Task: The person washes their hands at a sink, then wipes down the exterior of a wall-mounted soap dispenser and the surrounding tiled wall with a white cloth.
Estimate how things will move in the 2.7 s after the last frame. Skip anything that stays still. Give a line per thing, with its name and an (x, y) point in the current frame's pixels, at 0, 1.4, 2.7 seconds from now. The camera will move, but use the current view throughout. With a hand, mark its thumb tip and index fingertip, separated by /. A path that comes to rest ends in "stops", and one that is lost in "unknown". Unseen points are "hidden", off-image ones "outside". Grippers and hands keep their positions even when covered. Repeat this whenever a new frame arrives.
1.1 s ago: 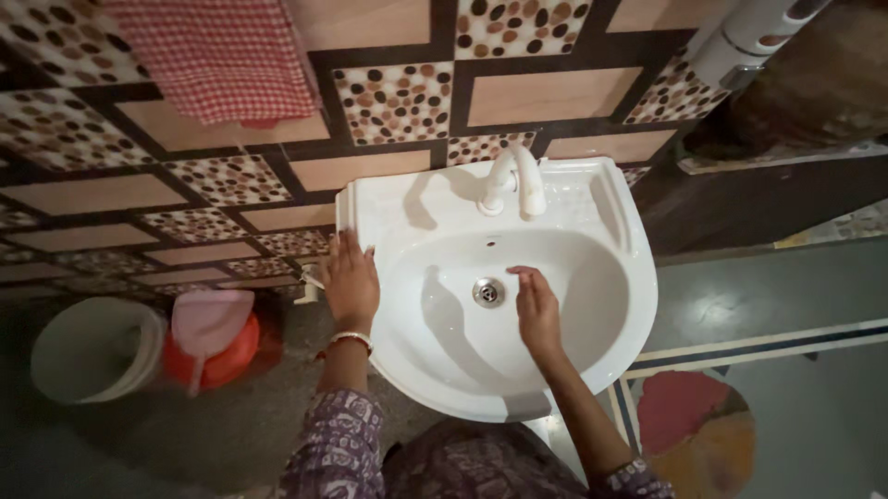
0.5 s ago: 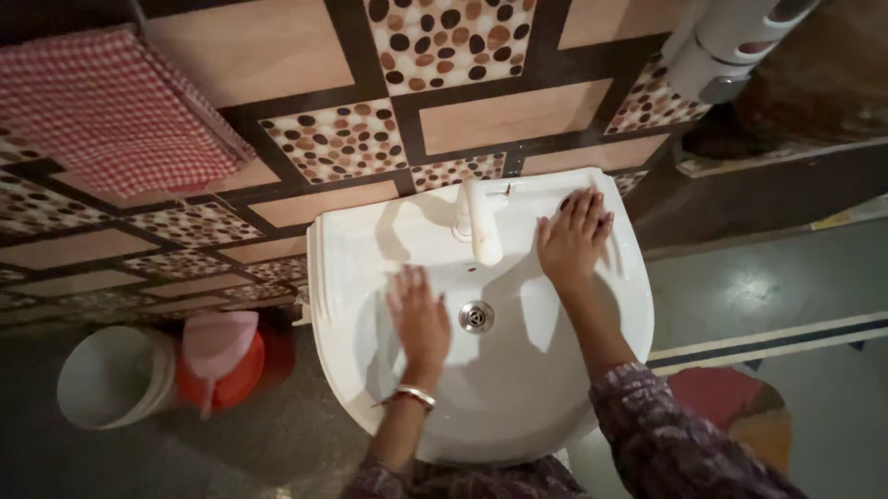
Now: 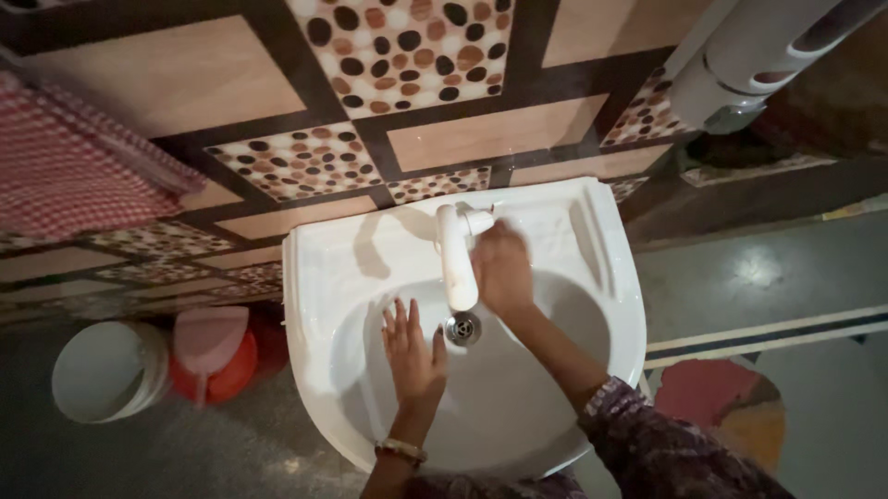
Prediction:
left hand: (441, 329)/(413, 297) (287, 323)/(247, 297) (383, 317)/(416, 322)
right hand: (473, 259)/(492, 224) (292, 280)/(326, 249) (403, 325)/(396, 319)

